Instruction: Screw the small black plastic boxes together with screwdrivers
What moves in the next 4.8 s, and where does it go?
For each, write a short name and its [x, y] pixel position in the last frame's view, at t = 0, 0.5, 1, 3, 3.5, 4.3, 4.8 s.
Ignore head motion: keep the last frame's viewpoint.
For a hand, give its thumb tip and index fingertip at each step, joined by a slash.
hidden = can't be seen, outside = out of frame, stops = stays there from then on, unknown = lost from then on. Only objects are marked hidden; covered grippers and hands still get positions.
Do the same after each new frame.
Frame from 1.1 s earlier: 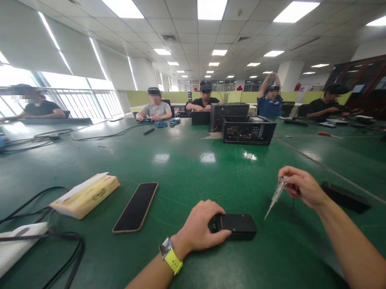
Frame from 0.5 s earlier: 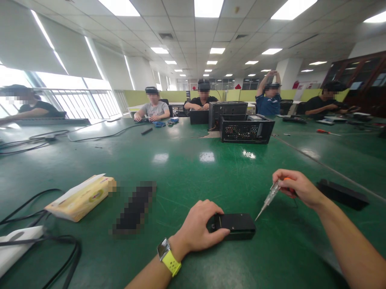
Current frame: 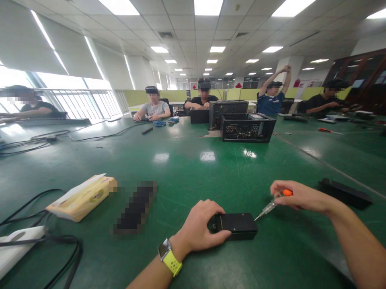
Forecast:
small black plastic box: [234, 226] [234, 226] [233, 227] [279, 164] stops
small black plastic box: [345, 193] [345, 193] [345, 193] hidden [233, 226] stops
clear tester screwdriver: [269, 207] [263, 213] [256, 198] [254, 201] stops
orange and black screwdriver: [287, 193] [277, 204] [273, 190] hidden [282, 193] [273, 200] [261, 197]
left hand: [228, 235]/[225, 218] [228, 235]/[225, 218] [228, 236]/[225, 218] [232, 235]/[226, 210] [234, 238]/[231, 212] [234, 236]/[232, 217] [234, 234]/[231, 217]
right hand: [274, 202]/[274, 200] [273, 217]/[268, 217] [259, 196]/[257, 188] unknown

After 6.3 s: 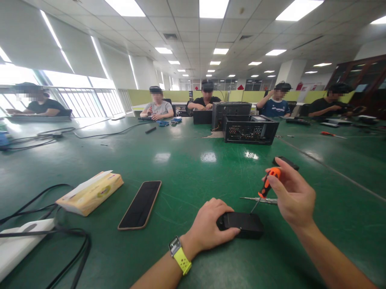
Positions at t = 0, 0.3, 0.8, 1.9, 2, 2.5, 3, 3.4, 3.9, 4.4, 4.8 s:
orange and black screwdriver: [265, 190] [264, 190] [259, 198] [257, 200] [258, 201] [260, 202] [258, 199] [256, 197] [260, 204] [264, 208] [264, 209]
left hand: [238, 233]/[236, 215] [238, 232]/[235, 214] [238, 234]/[235, 215] [238, 233]/[235, 215] [238, 233]/[235, 214] [238, 233]/[236, 215] [238, 233]/[236, 215] [237, 235]/[235, 217] [236, 237]/[233, 221] stops
right hand: [269, 177]/[274, 161] [269, 179]/[272, 169] [269, 182]/[270, 172] [272, 184]/[268, 172] [273, 184]/[268, 173] [268, 187]/[268, 176] [268, 184]/[266, 172] [263, 179]/[263, 171] [273, 183]/[266, 174] [277, 185]/[268, 178] [278, 189]/[274, 182]

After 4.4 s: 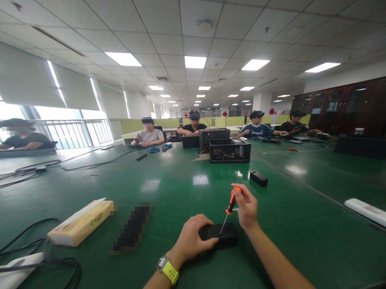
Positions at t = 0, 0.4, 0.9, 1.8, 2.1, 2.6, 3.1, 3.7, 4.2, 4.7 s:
small black plastic box: [220, 235] [218, 233] [218, 233] [213, 227] [212, 229] [210, 226] [210, 226] [210, 227] [209, 226] [208, 223]
clear tester screwdriver: [235, 210] [235, 210] [235, 210] [238, 209] [241, 201] [242, 206] [241, 207] [240, 209] [246, 222] [246, 208]
orange and black screwdriver: [230, 209] [229, 209] [227, 208] [252, 204] [258, 203] [265, 208] [264, 208] [256, 196] [263, 216] hidden
left hand: [216, 241]/[214, 229] [216, 242]/[213, 229] [216, 242]/[214, 229] [212, 235]/[210, 224] [212, 235]/[210, 223] [210, 233]/[209, 222] stops
right hand: [236, 191]/[231, 187] [236, 193]/[234, 188] [234, 193]/[231, 185] [244, 212]/[246, 206] [247, 204]/[252, 207] [249, 196]/[248, 198] [248, 198]/[248, 199] [247, 205]/[246, 206] [252, 226]/[260, 232] [251, 215]/[254, 219]

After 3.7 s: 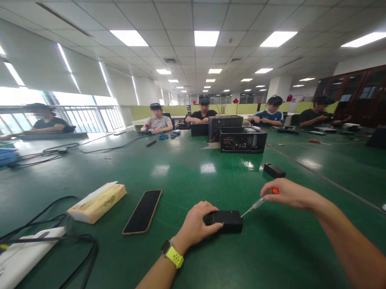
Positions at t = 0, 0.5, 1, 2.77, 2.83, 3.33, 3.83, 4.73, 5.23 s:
small black plastic box: [274, 170] [274, 170] [274, 170] [274, 170] [274, 170] [274, 170] [274, 170] [222, 219] [223, 220]
small black plastic box: [224, 222] [223, 221] [221, 218] [336, 203] [336, 203] [334, 203] [322, 202] stops
clear tester screwdriver: [257, 204] [265, 219] [262, 203] [340, 194] [339, 194] [332, 191] [289, 169] [240, 189] [226, 201]
orange and black screwdriver: [276, 191] [283, 213] hidden hidden hidden hidden hidden hidden [255, 190]
left hand: [221, 225]/[220, 213] [223, 224]/[220, 213] [223, 224]/[220, 211] [219, 213]/[220, 208] [219, 213]/[220, 208] [218, 214]/[220, 209] [218, 215]/[219, 209] [223, 228]/[222, 205] [221, 226]/[222, 207]
right hand: [264, 199]/[263, 201] [270, 223]/[278, 229] [266, 209]/[269, 214] [342, 199]/[361, 203] unknown

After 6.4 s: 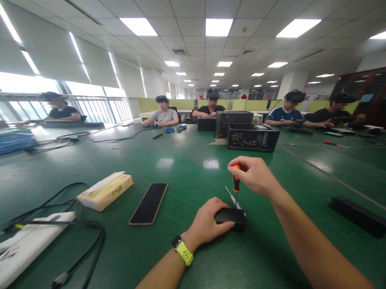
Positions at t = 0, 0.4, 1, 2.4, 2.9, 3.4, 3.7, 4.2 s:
left hand: [233, 225]/[231, 211] [233, 225]/[232, 209] [226, 222]/[225, 210] stops
right hand: [228, 169]/[226, 168] [242, 171]/[236, 170] [244, 170]/[238, 169] [242, 171]/[235, 168] [244, 169]/[238, 167] stops

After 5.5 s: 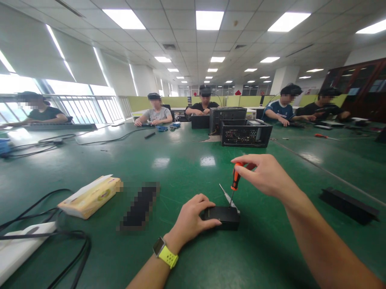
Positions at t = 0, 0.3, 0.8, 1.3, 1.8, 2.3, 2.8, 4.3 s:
orange and black screwdriver: [235, 183] [234, 184] [233, 182] [235, 182] [234, 183] [229, 186] [226, 189] [226, 190]
right hand: [236, 167]/[231, 164] [232, 166]/[231, 165] [234, 165]/[230, 163] [237, 167]/[231, 165] [235, 168]/[230, 166] [231, 169]/[226, 165] [228, 172]/[223, 169] [227, 172]/[222, 170]

